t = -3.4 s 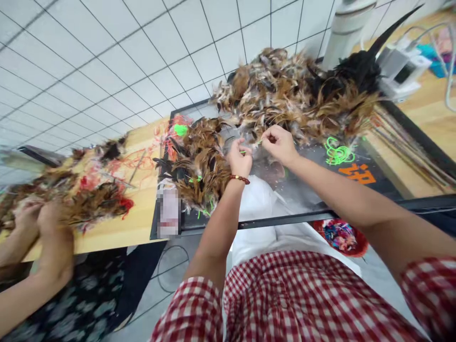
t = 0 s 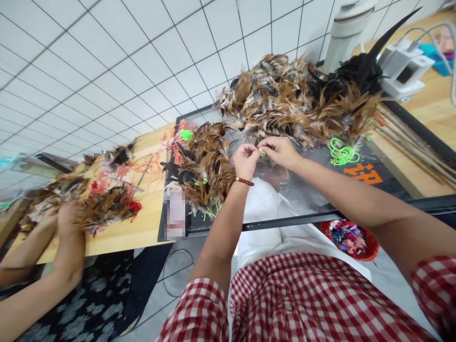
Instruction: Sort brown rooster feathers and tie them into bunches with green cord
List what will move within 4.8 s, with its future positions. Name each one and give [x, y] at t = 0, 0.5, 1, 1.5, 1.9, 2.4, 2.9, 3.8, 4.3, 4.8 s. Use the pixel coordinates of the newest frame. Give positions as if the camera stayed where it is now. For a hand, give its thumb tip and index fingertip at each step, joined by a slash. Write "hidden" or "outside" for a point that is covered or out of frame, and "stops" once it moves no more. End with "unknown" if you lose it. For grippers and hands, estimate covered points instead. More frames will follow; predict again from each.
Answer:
brown feather bunch tied with green cord: [256, 143] [258, 144] [257, 143] [254, 144] [185, 156] [190, 173] hidden hidden hidden hidden
untied bunch of dark brown feathers: hidden hidden hidden hidden hidden hidden hidden [268, 136] [257, 135] [255, 131]
left hand: [259, 151]/[255, 150] [260, 147]/[257, 146] [251, 148]/[250, 148] [262, 148]/[260, 146] [187, 168]/[187, 167] [184, 172]/[186, 172] [249, 136]/[249, 130] [271, 142]/[271, 146] [250, 138]/[253, 139] [258, 139]/[255, 136]
right hand: [260, 149]/[256, 152] [260, 148]/[260, 151] [263, 145]/[266, 145] [263, 144]/[265, 145] [264, 145]/[265, 144] [263, 151]/[261, 151] [278, 137]/[277, 137] [269, 135]/[274, 134] [269, 146]/[271, 146] [269, 135]/[274, 132]

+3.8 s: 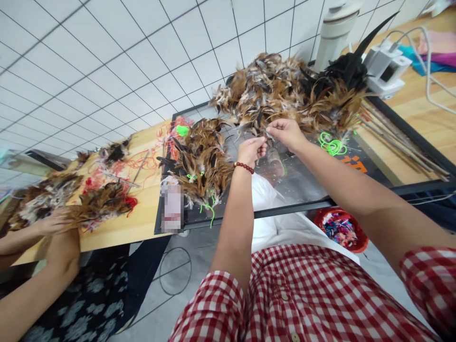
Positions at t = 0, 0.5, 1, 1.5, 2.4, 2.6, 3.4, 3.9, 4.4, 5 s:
untied bunch of dark brown feathers: [262, 131] [252, 130] [250, 127] [247, 127] [234, 125] [233, 124] [234, 123] [250, 119] [256, 122] [263, 119]
left hand: [265, 137]/[266, 141] [245, 133]/[248, 134] [253, 135]/[250, 132] [251, 135]/[251, 136] [246, 133]/[244, 136] [246, 132]/[243, 136] [250, 131]/[245, 135] [264, 132]/[260, 137] [269, 135]/[264, 138] [265, 133]/[263, 131]
right hand: [263, 131]/[268, 130] [263, 141]/[266, 141] [263, 130]/[269, 128] [271, 122]/[270, 124] [272, 129]/[270, 131] [268, 140]/[264, 138] [260, 129]/[267, 128] [257, 132]/[265, 131] [259, 133]/[262, 132] [260, 128]/[268, 132]

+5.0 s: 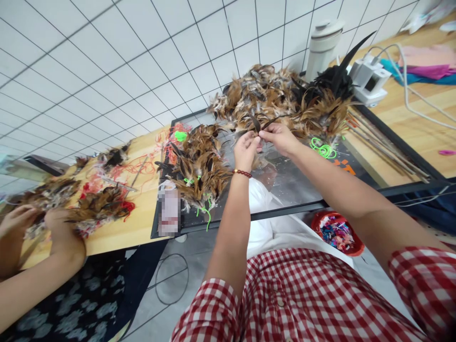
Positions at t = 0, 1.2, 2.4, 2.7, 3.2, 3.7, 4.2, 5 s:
untied bunch of dark brown feathers: [257, 124] [264, 122] [245, 123] [256, 125] [254, 123] [253, 122] [231, 129] [251, 130]
left hand: [259, 138]/[257, 136] [254, 140]/[256, 141] [253, 140]/[252, 140] [257, 141]/[256, 141] [257, 141]/[257, 141] [260, 144]/[262, 145] [240, 138]/[242, 138] [255, 141]/[255, 143]

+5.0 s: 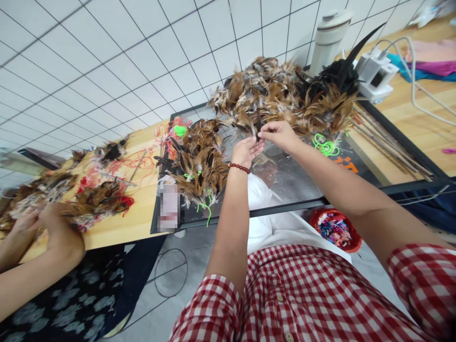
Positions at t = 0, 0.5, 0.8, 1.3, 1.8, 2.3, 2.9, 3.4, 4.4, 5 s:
untied bunch of dark brown feathers: [253, 125] [228, 128] [224, 128] [226, 119] [241, 122] [249, 122] [252, 126] [247, 127] [263, 122] [225, 127]
left hand: [257, 137]/[257, 139] [235, 134]/[236, 134] [230, 135]/[232, 135] [238, 132]/[240, 134] [249, 134]/[249, 136] [254, 136]/[255, 137] [260, 139]/[261, 141] [254, 135]/[255, 136] [267, 138]/[266, 142] [232, 133]/[236, 134]
right hand: [255, 136]/[259, 136] [257, 161]/[253, 161] [260, 144]/[255, 145] [258, 144]/[253, 145] [259, 131]/[258, 128] [254, 131]/[261, 132] [255, 135]/[258, 135] [252, 142]/[250, 123] [252, 134]/[264, 139] [262, 146]/[256, 144]

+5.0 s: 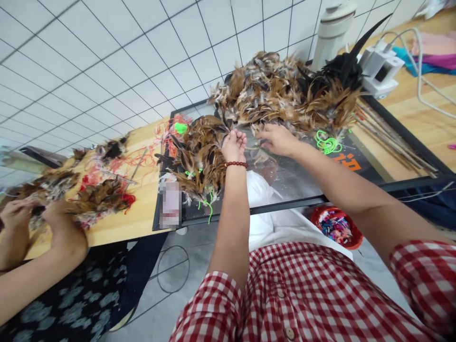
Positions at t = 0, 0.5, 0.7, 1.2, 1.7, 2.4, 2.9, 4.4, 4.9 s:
untied bunch of dark brown feathers: [225, 123] [250, 122] [253, 121] [250, 124] [220, 129] [225, 122] [239, 122] [250, 121] [248, 124]
left hand: [233, 130]/[237, 131] [257, 130]/[259, 134] [262, 132]/[264, 135] [263, 133]/[264, 136] [230, 130]/[234, 130] [239, 128]/[242, 130] [256, 126]/[258, 127] [260, 129]/[261, 133] [256, 129]/[258, 132]
right hand: [263, 143]/[257, 141] [257, 129]/[263, 126] [259, 129]/[263, 126] [257, 129]/[259, 125] [257, 147]/[254, 146] [261, 114]/[268, 116] [255, 126]/[259, 128] [259, 129]/[264, 130] [258, 126]/[266, 128]

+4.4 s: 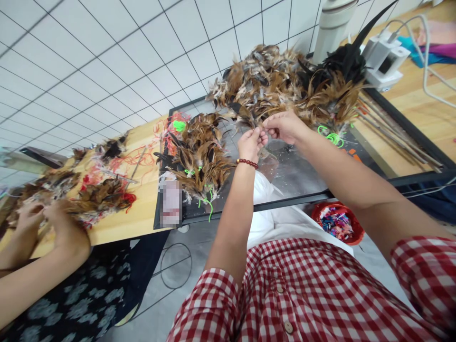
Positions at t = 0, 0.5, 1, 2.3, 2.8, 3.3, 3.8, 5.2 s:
untied bunch of dark brown feathers: [249, 118] [247, 120] [249, 119] [244, 108] [266, 106] [265, 112] [228, 122] [262, 114]
left hand: [260, 126]/[261, 130] [256, 126]/[257, 129] [262, 126]/[263, 130] [256, 125]/[259, 127] [267, 133]/[270, 134] [265, 131]/[266, 134] [242, 129]/[244, 124] [271, 137]/[270, 138]
right hand: [259, 126]/[264, 126] [258, 122]/[266, 124] [260, 125]/[262, 127] [254, 139]/[257, 122] [254, 125]/[263, 130] [252, 127]/[266, 130] [280, 119]/[283, 116] [266, 135]/[269, 135]

